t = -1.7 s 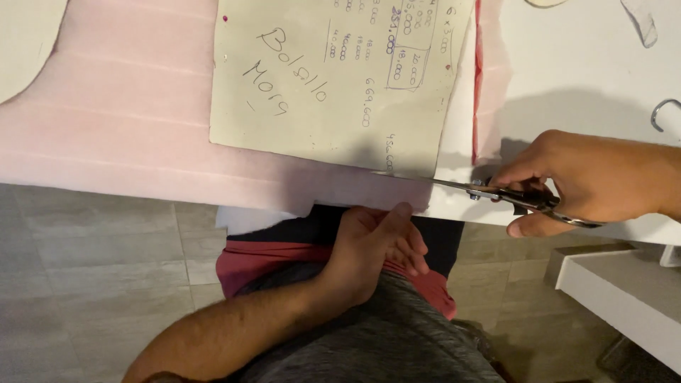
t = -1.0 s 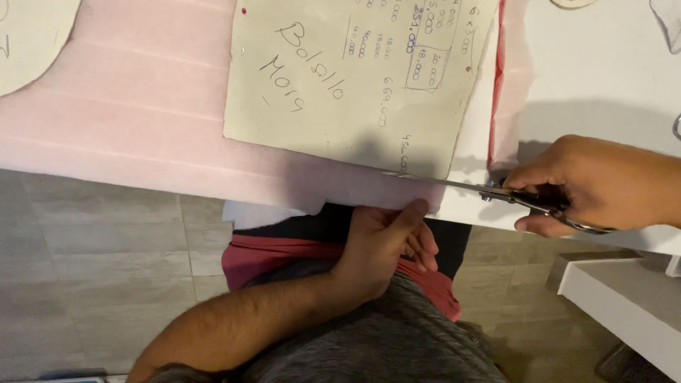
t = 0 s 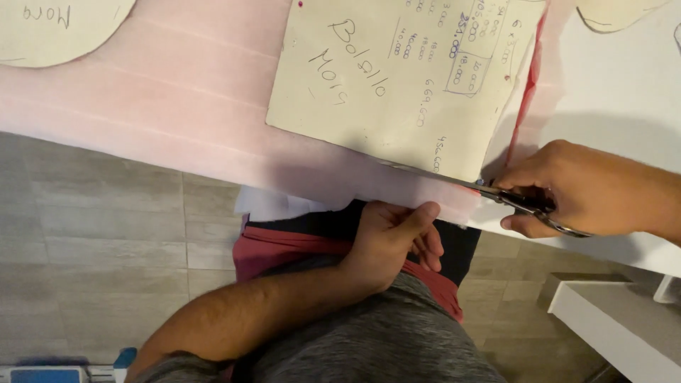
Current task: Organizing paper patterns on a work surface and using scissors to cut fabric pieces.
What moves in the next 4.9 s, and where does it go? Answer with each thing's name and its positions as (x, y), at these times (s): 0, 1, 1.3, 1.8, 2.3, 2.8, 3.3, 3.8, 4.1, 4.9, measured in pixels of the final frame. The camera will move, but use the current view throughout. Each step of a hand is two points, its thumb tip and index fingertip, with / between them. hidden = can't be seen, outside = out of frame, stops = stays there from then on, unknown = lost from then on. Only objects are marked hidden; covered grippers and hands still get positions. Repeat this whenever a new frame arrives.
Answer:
large metal scissors: (492, 193) (474, 189) (464, 186) (442, 176) (409, 164) (380, 157) (361, 153) (428, 175) (545, 229) (443, 293)
pink fabric sheet with red underside: (191, 90) (171, 100) (175, 100) (181, 100) (181, 99) (180, 100) (188, 100) (169, 91) (170, 67) (234, 30)
left hand: (437, 204)/(439, 247) (438, 209)/(423, 254) (440, 211)/(420, 254) (443, 210)/(422, 255) (442, 213)/(427, 254) (445, 214)/(422, 258) (444, 215)/(424, 258) (419, 257)/(391, 291) (252, 269)/(257, 282) (158, 163)/(141, 192)
right hand: (506, 228)/(510, 213) (500, 222)/(497, 209) (491, 226)/(486, 214) (468, 208)/(470, 205) (430, 203)/(414, 176) (401, 192)/(388, 173) (391, 181)/(378, 171) (455, 224)/(473, 210) (553, 288)/(536, 261) (431, 332)/(425, 315)

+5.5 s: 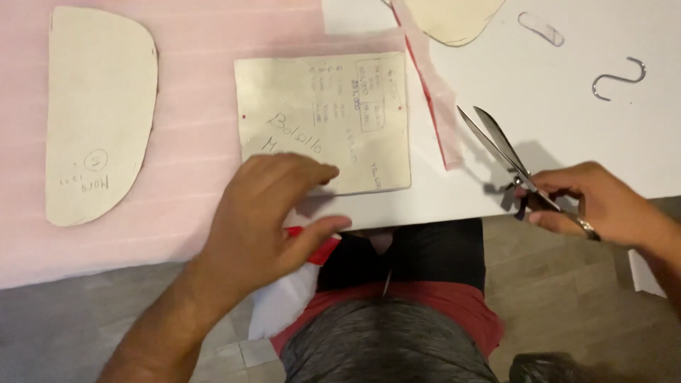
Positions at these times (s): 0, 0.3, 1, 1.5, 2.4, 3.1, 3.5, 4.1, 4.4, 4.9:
large metal scissors: (525, 179) (507, 99) (489, 87) (449, 67) (456, 68) (432, 69) (430, 66) (422, 62) (425, 64) (415, 61)
pink fabric sheet with red underside: (186, 133) (186, 133) outside outside (202, 18) (201, 23) (193, 40) (188, 60) (199, 70) (199, 70)
left hand: (349, 222)/(334, 176) (365, 44)/(364, 2) (384, 27)/(390, 20) (387, 35)/(399, 18) (389, 34)/(403, 18) (389, 24)/(403, 7) (389, 19)/(404, 5) (388, 13)/outside (313, 16)/(307, 24) (268, 94)/(263, 98)
right hand: (527, 226)/(514, 206) (523, 129)/(518, 126) (522, 109)/(504, 97) (479, 92)/(466, 80) (482, 81)/(481, 77) (467, 79)/(459, 78) (457, 81)/(444, 81) (441, 77)/(456, 67) (445, 79)/(453, 69) (445, 76)/(450, 69)

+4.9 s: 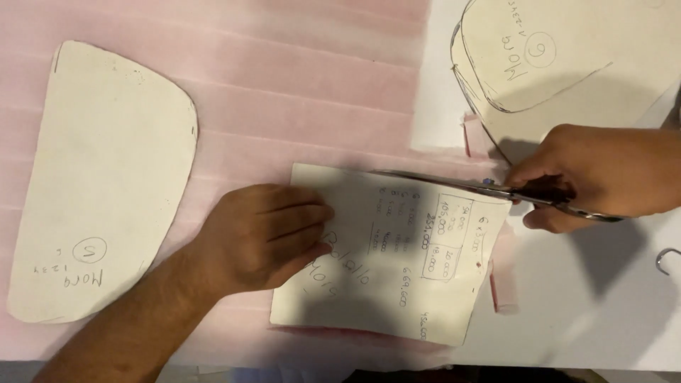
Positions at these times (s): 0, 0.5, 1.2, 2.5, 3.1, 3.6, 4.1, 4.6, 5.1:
large metal scissors: (495, 189) (450, 182) (452, 178) (400, 165) (394, 163) (526, 194) (535, 364) outside (305, 373)
pink fabric sheet with red underside: (245, 138) (245, 138) (245, 138) (245, 138) (245, 138) (245, 138) (245, 138) (193, 238) (206, 212)
left hand: (331, 244)/(320, 233) (322, 227)/(299, 235) (326, 224)/(306, 232) (318, 230)/(300, 234) (322, 226)/(297, 238) (315, 247)/(279, 254) outside outside/(261, 382) (221, 367)/(221, 344)
right hand: (528, 227)/(534, 218) (476, 218)/(473, 203) (476, 208)/(471, 194) (427, 201)/(464, 181) (420, 196)/(459, 179) (566, 241)/(547, 205) outside/(521, 365) outside outside

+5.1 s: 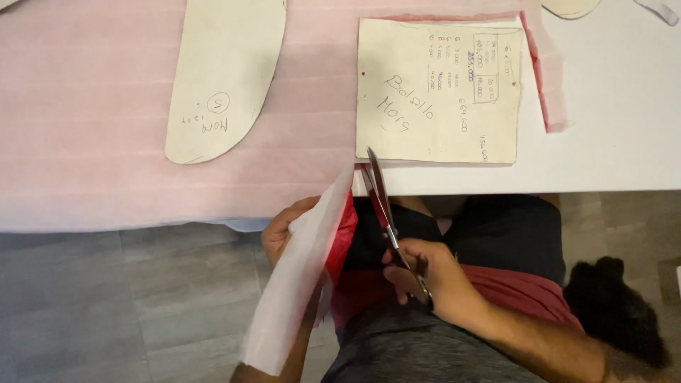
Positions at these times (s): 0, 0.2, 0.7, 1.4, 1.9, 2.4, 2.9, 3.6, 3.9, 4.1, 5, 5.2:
large metal scissors: (390, 232) (368, 215) (363, 214) (363, 208) (365, 171) (362, 172) (365, 149) (360, 132) (359, 134) (357, 124) (361, 104) (359, 102)
pink fabric sheet with red underside: (282, 128) (281, 128) (283, 132) (281, 139) (281, 143) (280, 142) (283, 146) (279, 143) (282, 139) (287, 116) (188, 78) (184, 80)
left hand: (323, 217)/(318, 200) (314, 216)/(312, 202) (327, 224)/(314, 221) (331, 227)/(318, 220) (309, 225)/(315, 228) (333, 220)/(352, 241) (324, 248)/(322, 254) (323, 258)/(318, 275) (328, 257)/(328, 271) (326, 258)/(325, 243) (336, 255)/(321, 244) (329, 257)/(321, 253)
right hand: (384, 270)/(387, 273) (357, 250)/(360, 250) (343, 237)/(346, 241) (344, 231)/(349, 244) (348, 198)/(357, 219) (349, 202)/(365, 227) (345, 169)/(351, 191) (344, 145)/(358, 185) (343, 157)/(357, 186) (339, 140)/(356, 175) (344, 132)/(358, 153) (339, 127)/(357, 152)

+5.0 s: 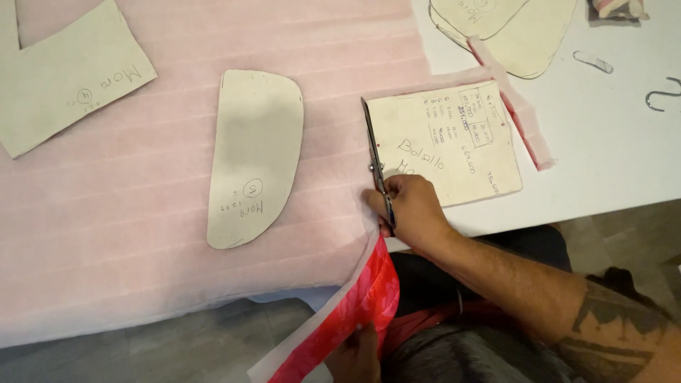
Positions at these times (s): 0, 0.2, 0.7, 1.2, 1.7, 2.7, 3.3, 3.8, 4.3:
large metal scissors: (377, 167) (375, 166) (375, 160) (373, 146) (370, 143) (531, 249) (609, 211) (638, 147) (624, 141)
square paper pattern marked Bolsillo Mora: (443, 147) (443, 147) (443, 147) (443, 147) (443, 147) (443, 147) (475, 152) (456, 154) (455, 155)
pink fabric sheet with red underside: (208, 170) (205, 173) (202, 174) (203, 175) (200, 179) (330, 153) stops
red-headed pin: (503, 124) (503, 124) (503, 124) (503, 124) (503, 124) (503, 124) (528, 119) (519, 122) (518, 127)
left hand: (375, 312)/(357, 304) (370, 316)/(361, 313) (364, 319)/(353, 316) (360, 322)/(359, 343) (368, 318)/(352, 322) (394, 358)/(381, 305) (554, 250)/(516, 204) (409, 152)/(387, 120) (405, 135)/(401, 122)
right hand: (364, 194)/(383, 211) (360, 191)/(383, 211) (363, 179)/(384, 200) (360, 165)/(377, 192) (360, 169)/(366, 186) (526, 289)/(519, 272) (614, 238)/(588, 231) (629, 178)/(665, 142) (617, 173)/(645, 142)

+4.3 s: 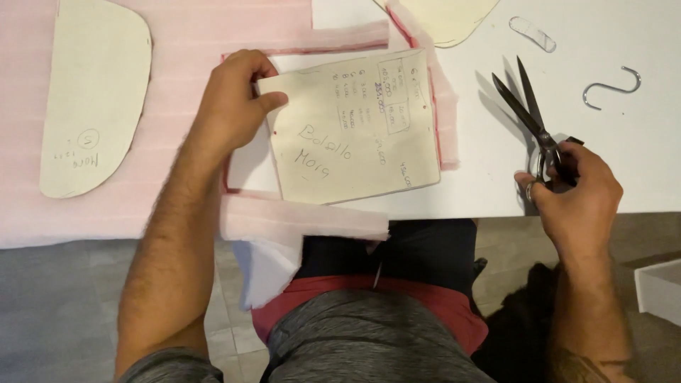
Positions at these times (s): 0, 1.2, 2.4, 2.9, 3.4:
large metal scissors: (546, 141) (535, 130) stops
square paper pattern marked Bolsillo Mora: (351, 128) (340, 110) stops
left hand: (281, 98)/(273, 83) (393, 179)/(402, 140) (400, 178)/(401, 138) (393, 181)/(395, 141) (393, 204)/(392, 143)
right hand: (522, 176)/(561, 147) (427, 103)/(425, 96) outside unknown

